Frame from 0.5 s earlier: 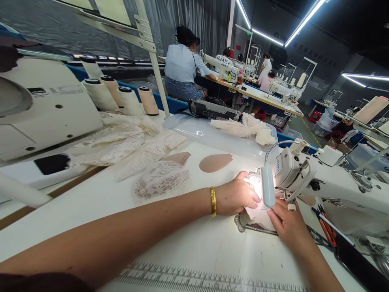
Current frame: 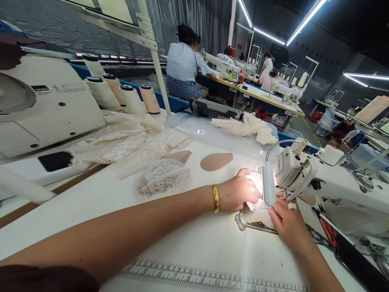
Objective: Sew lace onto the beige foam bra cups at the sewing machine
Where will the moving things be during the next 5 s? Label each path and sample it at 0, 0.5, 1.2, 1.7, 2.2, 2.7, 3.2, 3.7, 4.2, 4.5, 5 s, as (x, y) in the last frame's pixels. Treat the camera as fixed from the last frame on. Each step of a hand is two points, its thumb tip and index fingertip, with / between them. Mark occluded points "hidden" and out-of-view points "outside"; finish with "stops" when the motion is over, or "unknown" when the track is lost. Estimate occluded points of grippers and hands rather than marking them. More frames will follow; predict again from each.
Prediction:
beige foam cup with lace cover: (256, 194) (256, 192) (256, 194) (258, 191) (255, 186) (256, 178) (255, 183) stops
sheer white lace piece: (162, 178) (162, 178) (162, 178) (162, 178) (162, 178) (162, 178) (157, 188) (200, 243) (196, 255) (192, 276) (190, 260)
beige teardrop foam cup: hidden hidden hidden hidden hidden hidden hidden (154, 183) (154, 183) (154, 183) (167, 181)
left hand: (247, 199)/(250, 207) (250, 200)/(252, 207) (248, 201)/(252, 208) (250, 208)/(248, 208) (253, 208)/(248, 213) (257, 202)/(254, 203) (189, 240)/(195, 215) (209, 203)/(204, 204) (219, 211)/(209, 207) (217, 219)/(208, 211) (165, 189)/(168, 193)
right hand: (272, 209)/(264, 201) (278, 205)/(274, 204) (279, 207)/(276, 207) (275, 211)/(271, 207) (270, 215)/(263, 213) (271, 209)/(265, 203) (266, 219)/(263, 213) (235, 216)/(235, 204) (229, 214)/(231, 205) (238, 214)/(238, 222) (235, 213)/(237, 221)

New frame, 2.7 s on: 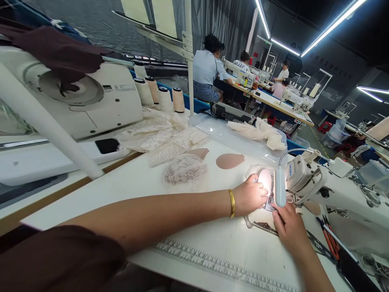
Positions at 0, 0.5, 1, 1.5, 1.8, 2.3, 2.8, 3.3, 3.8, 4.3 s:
sheer white lace piece: (185, 170) (182, 178) (214, 232) (215, 239) (215, 253) (214, 239) (213, 257) (213, 257) (250, 230) (247, 199)
beige teardrop foam cup: hidden hidden (182, 173) (182, 173) (182, 173) (189, 173) (213, 209) (235, 221) (246, 205) (256, 203)
left hand: (264, 204)/(261, 204) (203, 229)/(210, 207) (222, 198)/(218, 198) (231, 206)/(223, 200) (231, 212)/(222, 204) (186, 180)/(187, 184) (219, 192)/(211, 202) (240, 245)/(256, 207) (239, 199)/(235, 199) (246, 210)/(242, 215)
right hand: (277, 212)/(272, 206) (271, 221)/(268, 215) (245, 212)/(245, 202) (240, 210)/(241, 203) (249, 210)/(246, 219) (246, 210)/(245, 218) (254, 202)/(246, 210) (241, 220)/(243, 223) (267, 214)/(258, 216) (257, 212)/(251, 213)

